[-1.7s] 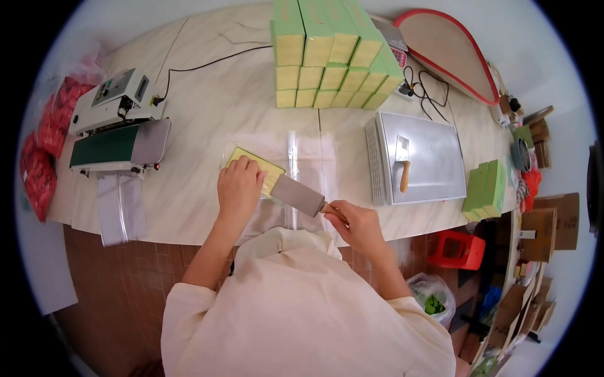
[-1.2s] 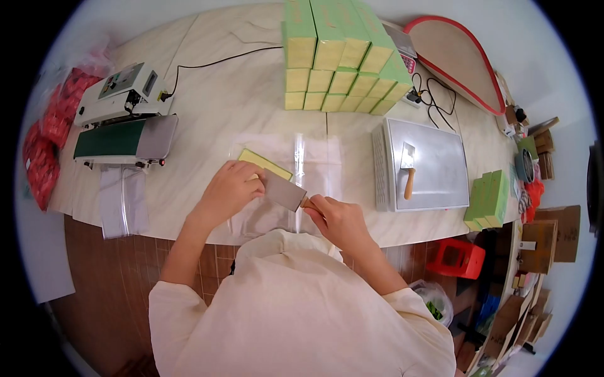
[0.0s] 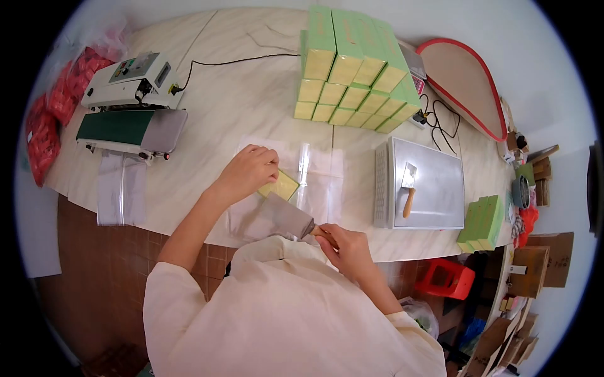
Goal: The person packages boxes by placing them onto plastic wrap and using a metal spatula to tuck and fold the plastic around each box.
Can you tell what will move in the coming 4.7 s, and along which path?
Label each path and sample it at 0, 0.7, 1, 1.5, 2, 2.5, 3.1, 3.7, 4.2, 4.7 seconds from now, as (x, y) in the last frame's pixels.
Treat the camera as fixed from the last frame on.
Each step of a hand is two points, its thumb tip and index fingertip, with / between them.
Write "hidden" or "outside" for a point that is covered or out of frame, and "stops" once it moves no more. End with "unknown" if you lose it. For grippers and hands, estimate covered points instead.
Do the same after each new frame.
green and yellow box in clear wrap: (276, 182) (270, 183) (273, 184) (268, 179) (270, 179) (308, 174) (317, 191) (276, 184) (277, 174) (271, 166)
metal spatula with wooden handle: (300, 224) (302, 200) (305, 199) (307, 201) (432, 199) (427, 207) stops
metal spatula with wooden handle: (409, 186) (409, 186) (409, 186) (409, 186) (409, 186) (409, 186) (409, 186) (409, 186) (409, 186) (370, 183)
left hand: (272, 182)/(271, 178) (271, 175)/(279, 163) (281, 176)/(284, 170) (269, 185)/(273, 162) (259, 197)/(259, 152) (311, 169)/(286, 149) (297, 161)/(308, 168) (236, 177)/(245, 171) (248, 161)/(251, 160) (290, 186)/(284, 183)
right hand: (318, 238)/(324, 230) (321, 215)/(325, 213) (320, 210)/(327, 210) (324, 212)/(330, 208) (435, 207)/(433, 211) (352, 206)/(367, 194) (300, 209)/(327, 183) (275, 204)/(284, 178) (406, 193)/(415, 191) (381, 194)/(384, 192)

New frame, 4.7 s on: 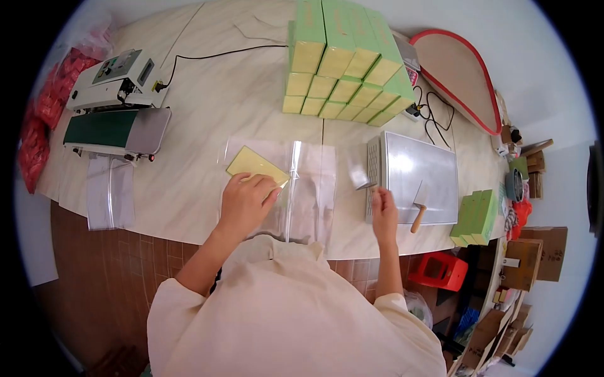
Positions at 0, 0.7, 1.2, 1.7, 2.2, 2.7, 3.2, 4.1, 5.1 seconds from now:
metal spatula with wooden handle: (362, 182) (308, 208) (301, 192) (315, 205) (285, 182) (262, 190) (259, 194) (257, 213) (296, 211)
left hand: (278, 189)/(271, 187) (257, 178)/(257, 173) (256, 176)/(258, 174) (255, 178)/(254, 177) (223, 182)/(233, 170) (246, 196)/(254, 184) (258, 184)/(256, 184) (257, 177)/(260, 167) (215, 146)/(242, 145)
right hand: (373, 194)/(377, 191) (327, 223)/(330, 214) (319, 205)/(323, 198) (338, 217)/(340, 209) (307, 200)/(312, 192) (287, 205)/(291, 196) (285, 208)/(287, 202) (288, 225)/(290, 216) (323, 228)/(321, 216)

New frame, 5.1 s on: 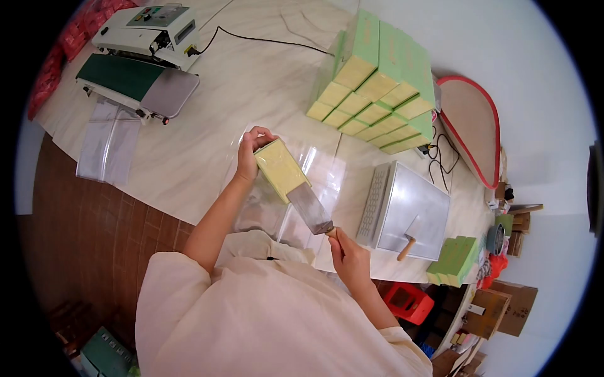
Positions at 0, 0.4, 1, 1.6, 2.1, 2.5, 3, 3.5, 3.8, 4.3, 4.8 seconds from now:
green and yellow box in clear wrap: (280, 172) (280, 168) (282, 172) (282, 172) (279, 170) (276, 169) (276, 169) (260, 178) (258, 174) (275, 177) (277, 175)
metal spatula with wooden handle: (317, 219) (303, 199) (288, 183) (291, 184) (300, 184) (401, 205) (409, 215) stops
left hand: (245, 131)/(269, 138) (244, 128)/(272, 135) (243, 128)/(269, 138) (243, 129)/(268, 138) (244, 126)/(271, 135) (232, 154)/(247, 151) (236, 175)/(242, 173) (244, 188)/(268, 187) (218, 149)/(245, 146) (240, 159)/(255, 145) (255, 157)/(256, 145)
right hand: (332, 239)/(333, 228) (320, 220)/(321, 210) (303, 204)/(306, 194) (305, 204)/(310, 198) (320, 203)/(320, 203) (405, 213)/(398, 218) (344, 176)/(360, 167) (255, 203)/(268, 168) (282, 224)/(304, 197) (278, 200)/(305, 176) (310, 170)/(312, 171)

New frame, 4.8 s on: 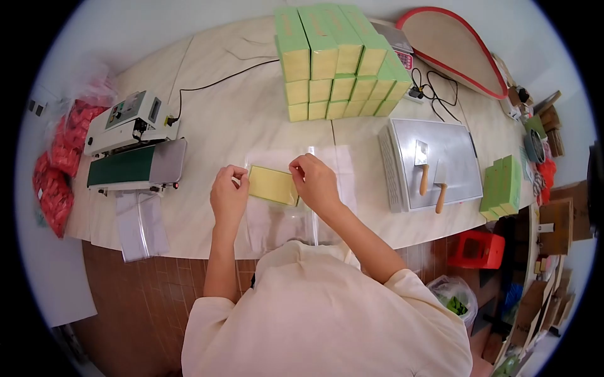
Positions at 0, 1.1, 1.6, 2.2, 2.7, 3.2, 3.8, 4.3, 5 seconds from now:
metal spatula with wooden handle: (442, 182) (442, 182) (441, 181) (441, 180) (393, 187) (340, 204) (328, 200) (317, 197) (305, 196)
left hand: (245, 179)/(241, 170) (249, 163)/(245, 163) (278, 204)/(275, 194) (300, 176)/(305, 172) (306, 185)/(295, 183) (292, 173)/(286, 176) (292, 170)/(287, 170) (284, 179)/(280, 176) (277, 184)/(272, 182)
right hand: (293, 168)/(295, 168) (339, 189)/(342, 187) (446, 195)/(452, 197) (441, 189)/(446, 191) (398, 198)/(401, 194) (360, 215)/(363, 207) (347, 211)/(352, 208) (333, 207)/(337, 205) (326, 210)/(329, 206)

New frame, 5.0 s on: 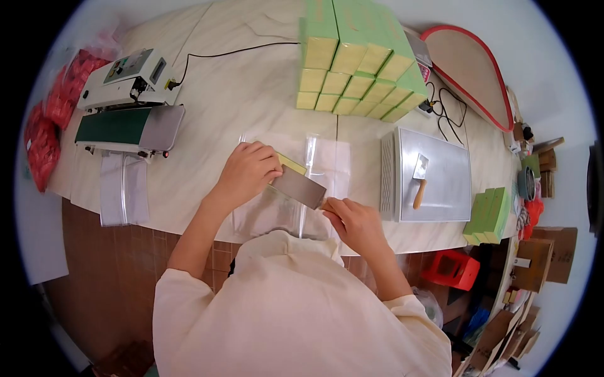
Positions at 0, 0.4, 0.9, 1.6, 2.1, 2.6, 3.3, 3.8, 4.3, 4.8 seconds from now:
green and yellow box in clear wrap: (279, 170) (280, 172) (279, 169) (281, 175) (278, 171) (273, 169) (337, 181) (297, 175) (290, 172) (286, 169)
metal spatula with wooden handle: (310, 194) (328, 206) (308, 196) (311, 180) (316, 185) (438, 196) (429, 201) stops
left hand: (279, 174)/(274, 172) (281, 170)/(277, 169) (275, 165)/(273, 162) (290, 158)/(290, 154) (285, 168)/(289, 148) (265, 185)/(265, 142) (326, 212)/(316, 183) (255, 164)/(275, 151) (262, 159)/(266, 158) (305, 190)/(296, 188)
right hand: (326, 211)/(330, 208) (348, 223)/(353, 214) (330, 210)/(333, 202) (330, 193)/(333, 187) (335, 197)/(336, 191) (439, 205)/(436, 208) (325, 200)/(349, 182) (301, 208)/(323, 177) (401, 178)/(413, 172) (410, 188)/(414, 190)

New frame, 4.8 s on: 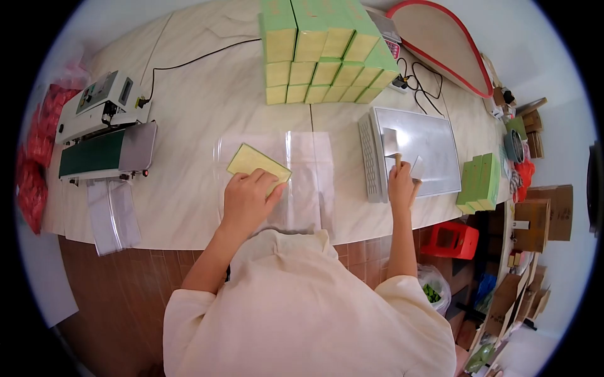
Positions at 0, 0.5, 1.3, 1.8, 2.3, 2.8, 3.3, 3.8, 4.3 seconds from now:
green and yellow box in clear wrap: (260, 168) (260, 169) (256, 168) (258, 169) (254, 171) (257, 175) (256, 178) (255, 179) (257, 184)
metal spatula with wooden handle: (393, 152) (319, 207) (298, 185) (317, 192) (294, 172) (274, 182) (269, 187) (266, 192) (312, 208)
left hand: (282, 186)/(273, 185) (269, 177)/(264, 177) (258, 173)/(258, 171) (256, 174)/(255, 171) (226, 181)/(233, 166) (248, 196)/(258, 179) (254, 203)/(258, 191) (254, 186)/(252, 184) (254, 180)/(249, 178)
right hand: (393, 167)/(398, 168) (342, 219)/(345, 209) (321, 199)/(322, 187) (340, 203)/(340, 193) (313, 189)/(315, 179) (295, 198)/(296, 187) (292, 202)/(292, 191) (287, 207)/(287, 198) (335, 219)/(337, 210)

